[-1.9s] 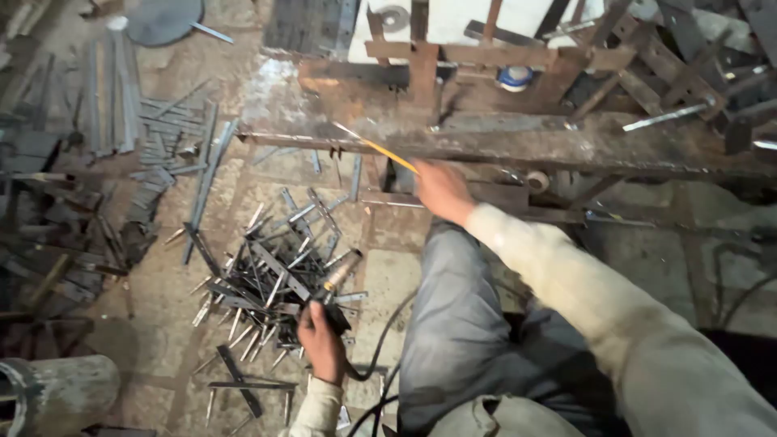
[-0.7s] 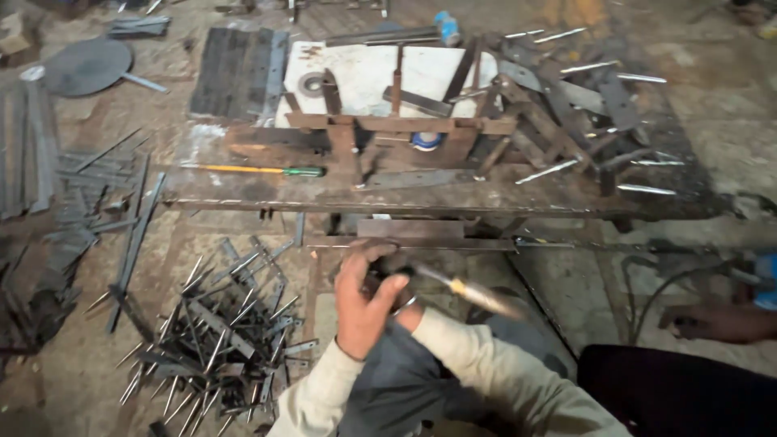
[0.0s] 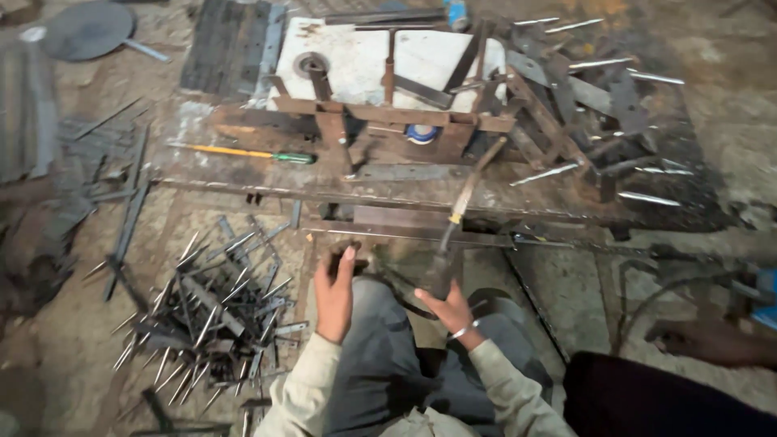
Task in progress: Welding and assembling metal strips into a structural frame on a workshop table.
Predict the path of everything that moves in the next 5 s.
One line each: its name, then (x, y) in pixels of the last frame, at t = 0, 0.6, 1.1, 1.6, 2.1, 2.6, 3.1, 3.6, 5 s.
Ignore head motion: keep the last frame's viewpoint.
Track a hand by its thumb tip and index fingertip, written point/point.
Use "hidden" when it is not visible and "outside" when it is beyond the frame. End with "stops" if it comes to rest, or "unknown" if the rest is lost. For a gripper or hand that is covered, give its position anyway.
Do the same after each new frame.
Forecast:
welding torch: (450, 243) (424, 280) (419, 272) (421, 270) (424, 271) (438, 262) (444, 269) (423, 274) (412, 282)
flat metal strip with two upright pins: (410, 172) (424, 178) (429, 171) (432, 178) (372, 230) (284, 390) (272, 396) stops
left hand: (347, 254)/(350, 247) (350, 139)/(335, 133) (359, 160)/(346, 161) (360, 175)/(348, 183) (280, 215)/(291, 239) (270, 347)/(268, 368) (197, 394)/(224, 400) (151, 302)/(131, 317) (566, 120)/(558, 121)
right hand: (417, 293)/(425, 282) (423, 311)/(428, 298) (417, 309)/(425, 296) (416, 305)/(425, 293) (420, 303)/(425, 288) (425, 289)/(432, 284) (430, 292)/(434, 281) (413, 302)/(420, 305) (398, 292)/(405, 286)

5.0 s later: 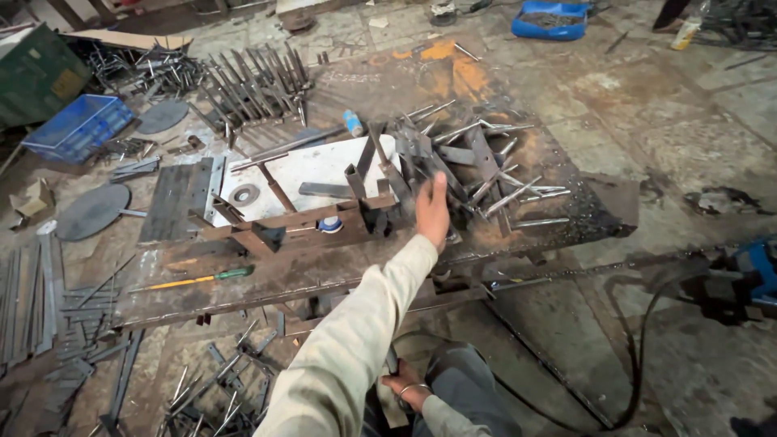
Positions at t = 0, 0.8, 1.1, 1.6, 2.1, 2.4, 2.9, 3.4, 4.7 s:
welding torch: (392, 361) (393, 342) (395, 352) (395, 346) (395, 343) (395, 346) (395, 347) (398, 350) (384, 357)
flat metal strip with two upright pins: (435, 194) (357, 259) (333, 283) (300, 330) (300, 271) (328, 261) (339, 261) (339, 258) (331, 259)
left hand: (438, 175)/(443, 177) (269, 211)/(277, 231) (281, 247)/(281, 268) (199, 285)/(219, 308) (345, 212)/(346, 217) (398, 233)/(389, 232) (355, 271)/(347, 258) (357, 264)/(340, 257) (349, 273)/(336, 269)
right hand: (379, 376)/(387, 367) (386, 376)/(394, 372) (389, 385)/(399, 382) (389, 381)/(397, 379) (390, 379)/(398, 373) (391, 379)/(398, 376) (391, 384)/(399, 379) (393, 388)/(399, 380) (397, 398)/(401, 382)

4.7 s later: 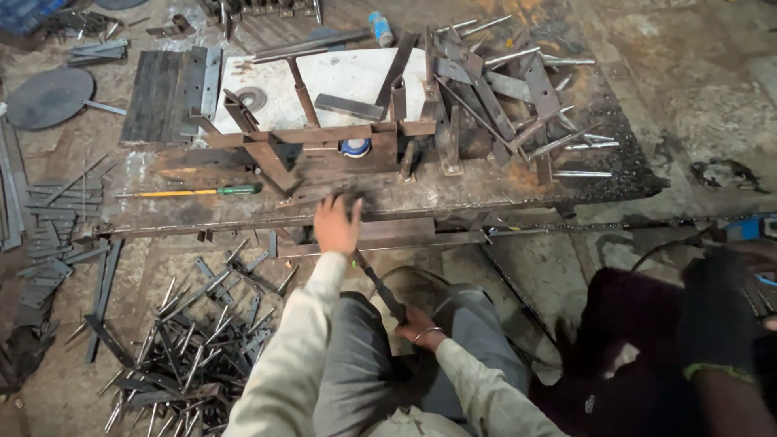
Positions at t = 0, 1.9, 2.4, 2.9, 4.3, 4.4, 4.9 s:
welding torch: (382, 291) (327, 250) (369, 315) (353, 273) (309, 255) stops
flat metal strip with two upright pins: (346, 188) (326, 204) stops
left hand: (361, 205)/(346, 199) outside unknown
right hand: (393, 330)/(397, 315) (330, 266)/(347, 278) (552, 263)/(555, 238) (363, 305)/(365, 304) (313, 268)/(327, 281) stops

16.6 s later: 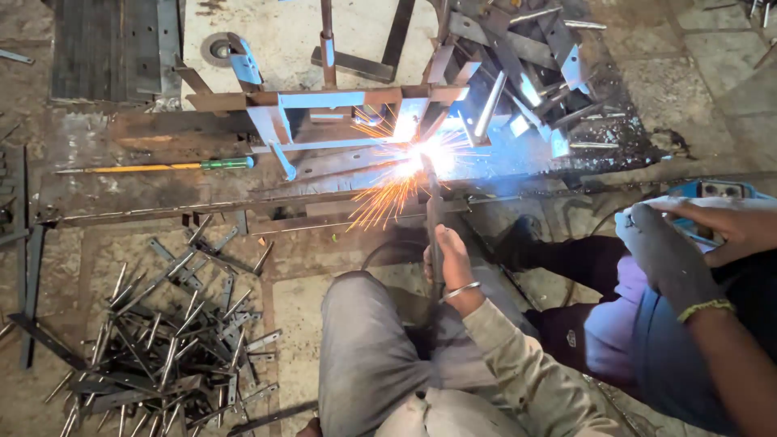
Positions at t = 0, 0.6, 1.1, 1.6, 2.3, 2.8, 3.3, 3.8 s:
welding torch: (435, 218) (435, 219) (450, 218) (418, 259) (410, 241) (410, 244) (414, 242) (406, 244)
flat metal strip with two upright pins: (354, 161) (354, 161) (354, 161) (354, 161) (351, 155) (310, 219) (178, 381) hidden
right hand: (443, 226)/(434, 239) (442, 228)/(434, 238) (451, 231)/(439, 243) (415, 284)/(421, 269) (402, 267)/(408, 265) (401, 267)/(409, 257) (402, 265)/(405, 261) (395, 267)/(404, 266)

